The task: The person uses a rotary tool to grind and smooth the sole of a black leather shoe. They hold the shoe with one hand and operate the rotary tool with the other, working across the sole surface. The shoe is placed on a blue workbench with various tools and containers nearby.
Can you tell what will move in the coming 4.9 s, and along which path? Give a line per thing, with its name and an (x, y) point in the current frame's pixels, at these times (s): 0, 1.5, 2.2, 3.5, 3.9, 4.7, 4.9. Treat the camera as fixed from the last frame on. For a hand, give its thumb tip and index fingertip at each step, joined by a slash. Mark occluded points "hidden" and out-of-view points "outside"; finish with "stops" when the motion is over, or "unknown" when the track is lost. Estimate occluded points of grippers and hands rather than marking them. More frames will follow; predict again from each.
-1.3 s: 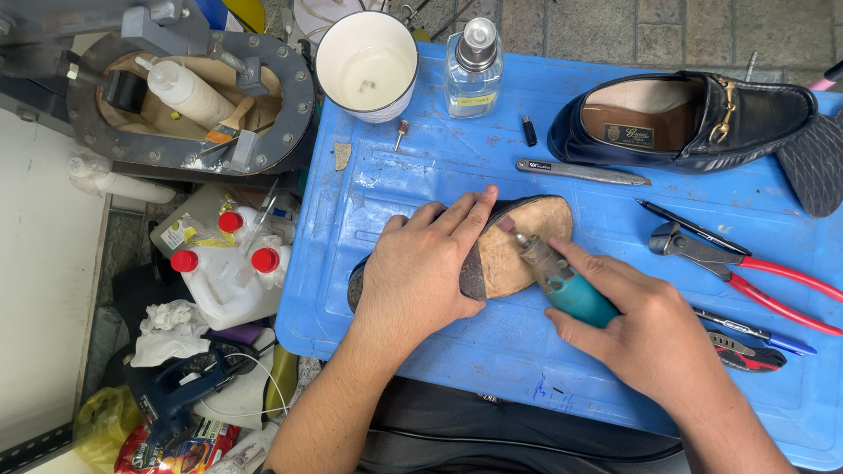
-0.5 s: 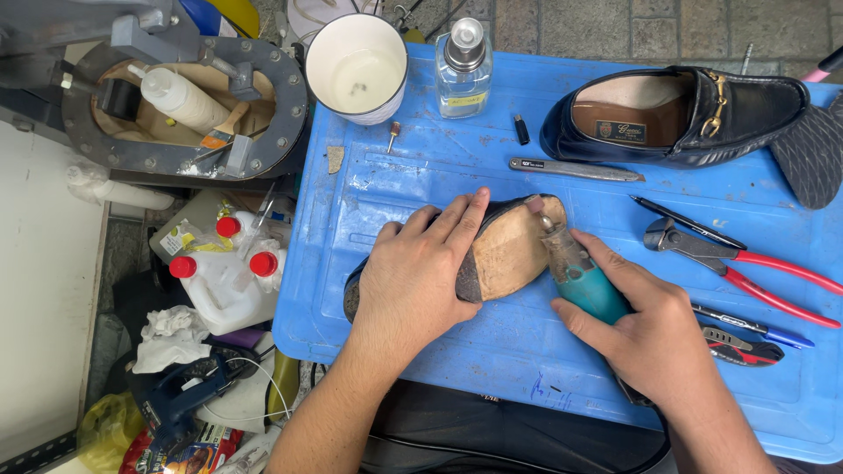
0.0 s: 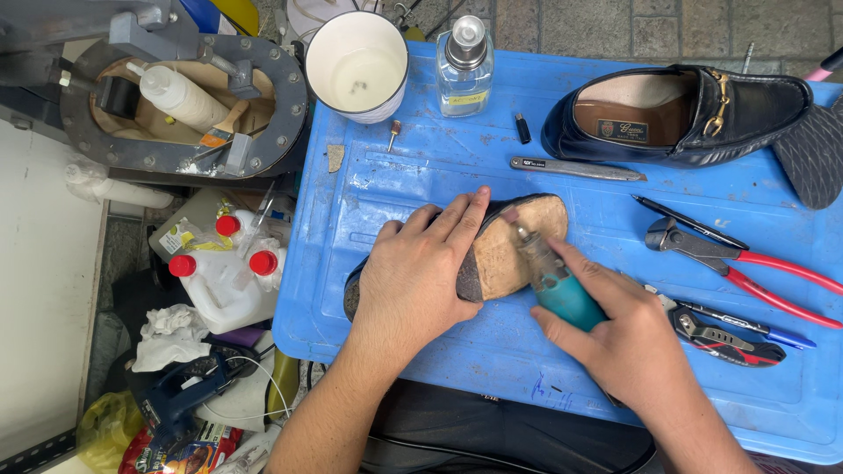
teal Makita rotary tool: (572, 300) (560, 312) (596, 295) (591, 298) (606, 298) (591, 298) (582, 307)
right hand: (537, 316)/(557, 238) (532, 329)/(546, 247) (563, 306)/(591, 239) (557, 306)/(586, 240) (573, 303)/(602, 239) (552, 315)/(581, 244) (543, 318)/(570, 243)

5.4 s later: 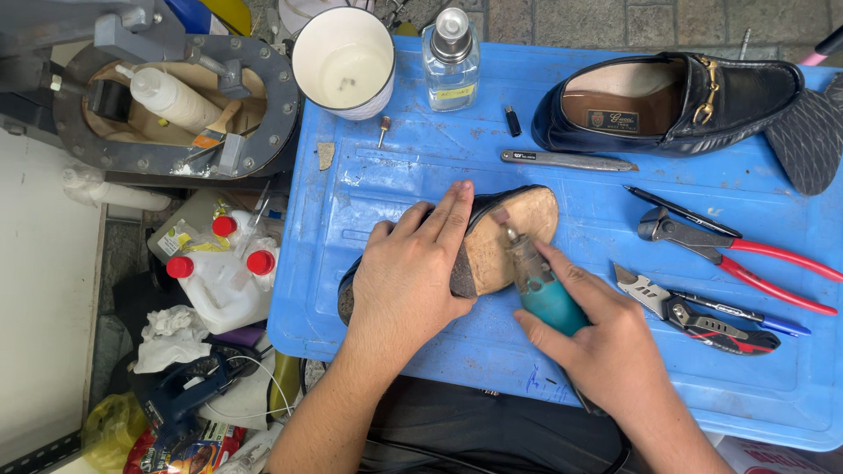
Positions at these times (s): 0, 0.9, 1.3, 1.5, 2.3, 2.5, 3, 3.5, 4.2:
teal Makita rotary tool: (555, 307) (568, 305) (553, 317) (553, 318) (545, 325) (553, 318) (549, 322) (551, 323) (564, 316)
left hand: (464, 300)/(461, 184) (449, 315)/(466, 196) (448, 305)/(466, 199) (446, 303)/(466, 198) (448, 311)/(465, 197) (447, 303)/(466, 196) (449, 308)/(467, 197) (450, 311)/(467, 196) (456, 316)/(467, 193)
right hand: (525, 320)/(550, 244) (537, 323)/(552, 245) (525, 337)/(529, 258) (527, 334)/(531, 254) (521, 338)/(521, 259) (523, 332)/(530, 253) (523, 335)/(528, 257) (527, 338)/(531, 258) (531, 330)/(553, 252)

